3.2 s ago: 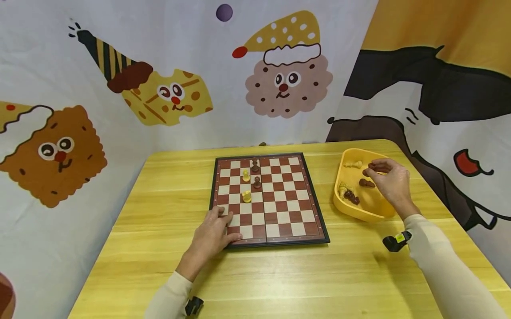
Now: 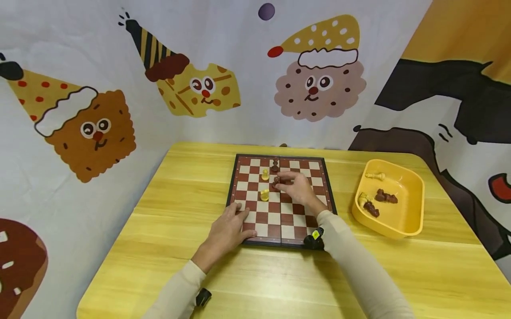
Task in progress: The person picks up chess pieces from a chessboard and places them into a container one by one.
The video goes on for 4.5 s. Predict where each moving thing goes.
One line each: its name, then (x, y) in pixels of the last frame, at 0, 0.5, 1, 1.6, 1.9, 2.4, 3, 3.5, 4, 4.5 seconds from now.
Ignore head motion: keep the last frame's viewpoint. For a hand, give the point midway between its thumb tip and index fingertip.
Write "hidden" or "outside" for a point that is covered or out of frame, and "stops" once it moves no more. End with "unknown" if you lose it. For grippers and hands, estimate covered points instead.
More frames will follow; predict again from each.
dark brown chess pawn: (276, 182) (276, 181) (276, 181) (293, 169) (303, 168) (307, 172) (311, 172) (338, 169) (343, 172) (344, 173)
right hand: (278, 179) (274, 179) (274, 180) (291, 168) (302, 168) (307, 172) (311, 172) (338, 168) (344, 172) (345, 172)

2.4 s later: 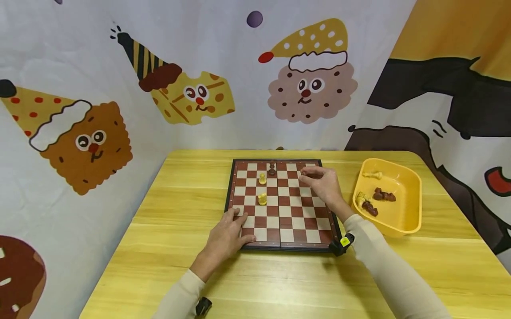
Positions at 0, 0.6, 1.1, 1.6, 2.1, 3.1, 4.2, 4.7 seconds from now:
dark brown chess pawn: (303, 174) (307, 174) (334, 170) (339, 172) (340, 173) (377, 181) stops
right hand: (302, 174) (306, 174) (333, 169) (339, 172) (341, 173) (380, 174) stops

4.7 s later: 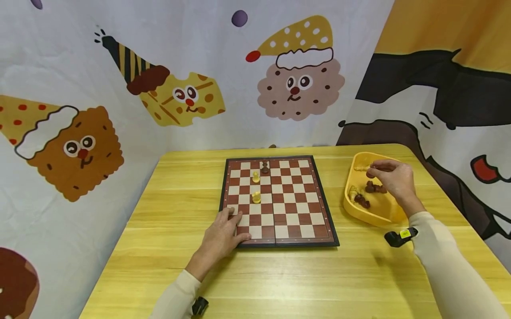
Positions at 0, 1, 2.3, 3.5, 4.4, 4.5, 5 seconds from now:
dark brown chess pawn: (370, 174) (369, 171) (372, 172) (353, 175) stops
right hand: (373, 166) (372, 164) (375, 165) (371, 171) (353, 167) (349, 167) (322, 165)

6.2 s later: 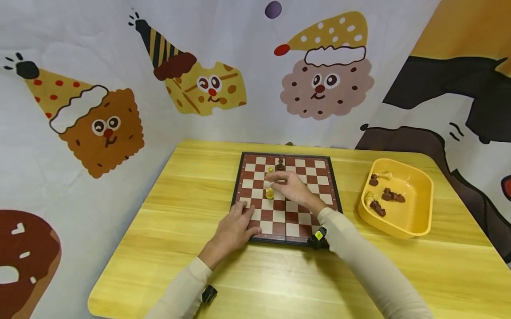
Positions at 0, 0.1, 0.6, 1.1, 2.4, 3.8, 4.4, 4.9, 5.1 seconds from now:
pale yellow chess piece: (270, 192) (270, 192) (269, 193) (269, 193) (270, 192) (279, 184) (284, 186) (287, 186) (289, 186)
right hand: (270, 181) (270, 183) (269, 191) (269, 193) (269, 192) (280, 182) (284, 184) (288, 184) (290, 184)

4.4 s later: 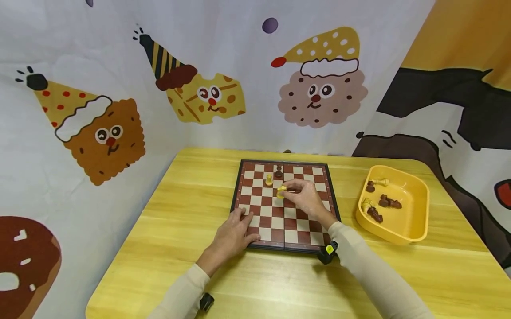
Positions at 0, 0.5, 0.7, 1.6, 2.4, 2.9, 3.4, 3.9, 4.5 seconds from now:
pale yellow chess piece: (282, 191) (285, 191) (287, 192) (304, 192) (312, 193) (313, 193) (321, 191) (326, 188) (330, 191)
right hand: (282, 190) (286, 190) (288, 190) (304, 190) (315, 190) (316, 190) (323, 188) (328, 185) (331, 187)

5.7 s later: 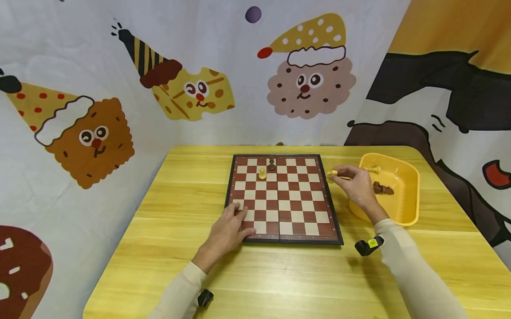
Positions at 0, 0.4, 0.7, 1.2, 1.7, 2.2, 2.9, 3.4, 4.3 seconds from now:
pale yellow chess piece: (331, 175) (337, 175) (340, 175) (342, 175) (351, 177) (359, 177) (378, 184) (381, 184) hidden
right hand: (333, 173) (340, 173) (343, 172) (346, 172) (353, 173) (363, 175) (383, 181) (388, 178) (364, 175)

